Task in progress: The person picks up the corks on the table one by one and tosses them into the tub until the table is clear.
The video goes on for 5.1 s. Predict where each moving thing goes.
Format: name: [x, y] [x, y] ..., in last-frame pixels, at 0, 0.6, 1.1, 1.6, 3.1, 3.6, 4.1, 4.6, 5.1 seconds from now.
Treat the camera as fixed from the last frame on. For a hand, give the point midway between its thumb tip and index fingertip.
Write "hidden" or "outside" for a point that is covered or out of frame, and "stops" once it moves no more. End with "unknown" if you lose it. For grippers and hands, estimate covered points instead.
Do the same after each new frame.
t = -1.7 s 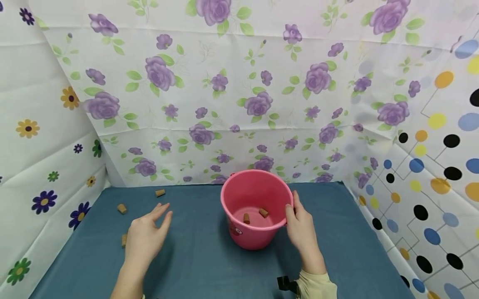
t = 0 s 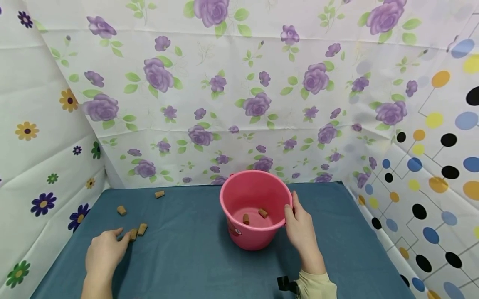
brown cork: [125, 241] [125, 241] [125, 240] [125, 240] [124, 237] [126, 233] [132, 229] [140, 223] [152, 218]
left hand: [128, 231] [128, 238] [125, 243] [127, 250] [122, 241] [125, 233] [129, 230] [138, 223] [148, 218]

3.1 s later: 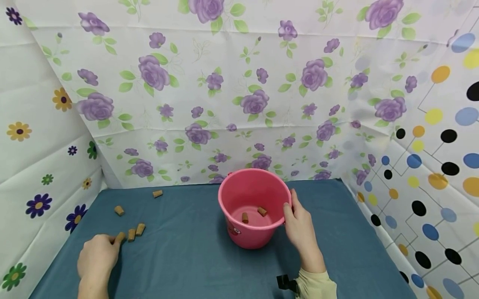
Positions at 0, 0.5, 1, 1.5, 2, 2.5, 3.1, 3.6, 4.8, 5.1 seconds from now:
brown cork: [121, 238] [123, 234] [128, 229] [136, 224] [148, 219] [161, 217] [172, 214] [184, 210] [238, 194] [249, 195]
left hand: [120, 242] [123, 234] [127, 230] [135, 223] [146, 218] [159, 216] [169, 213] [182, 209] [233, 195] [245, 195]

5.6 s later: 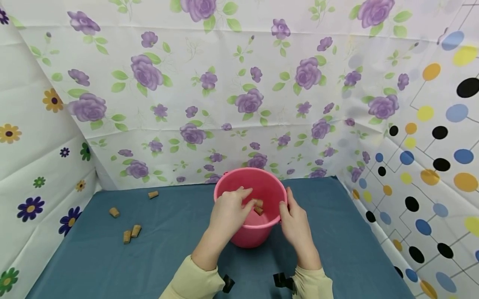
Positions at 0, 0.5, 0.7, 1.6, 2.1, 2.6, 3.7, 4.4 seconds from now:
brown cork: [257, 203] hidden hidden [244, 218] stops
left hand: [251, 195] [249, 194] [248, 194] [222, 200] [199, 209] [151, 212] [130, 234] [129, 240]

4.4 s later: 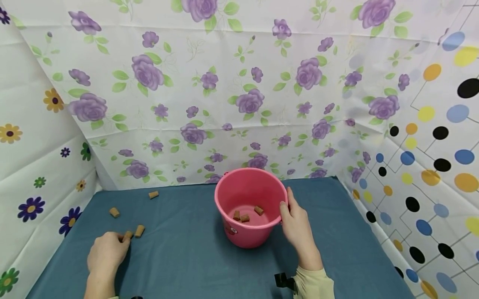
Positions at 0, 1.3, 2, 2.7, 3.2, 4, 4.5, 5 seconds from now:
brown cork: [128, 236] [130, 225] [146, 217] [205, 201] [222, 198] hidden hidden hidden
left hand: [129, 240] [131, 226] [147, 217] [203, 201] [220, 198] [245, 199] [241, 207] [202, 208]

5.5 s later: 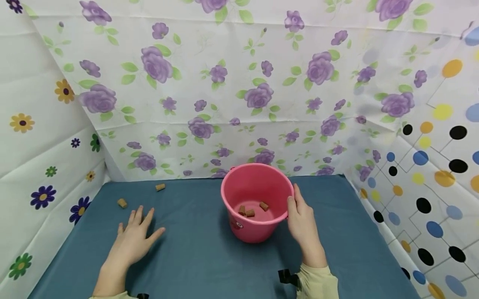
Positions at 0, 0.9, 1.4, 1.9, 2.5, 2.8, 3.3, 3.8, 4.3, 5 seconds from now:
brown cork: [146, 222] [146, 222] [144, 219] [145, 220] [162, 211] [176, 206] [208, 198] [238, 195] [256, 197] [257, 212]
left hand: [160, 216] [144, 220] [145, 220] [144, 224] [160, 213] [174, 209] [205, 200] [235, 197] [252, 199] [251, 198]

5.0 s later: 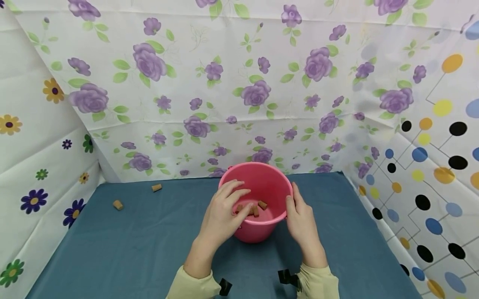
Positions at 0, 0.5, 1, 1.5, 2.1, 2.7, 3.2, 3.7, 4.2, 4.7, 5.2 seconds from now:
left hand: [249, 198] [248, 199] [239, 194] [207, 191] [148, 210] [132, 216] [126, 218] [121, 212] [118, 210] [118, 208] [114, 208]

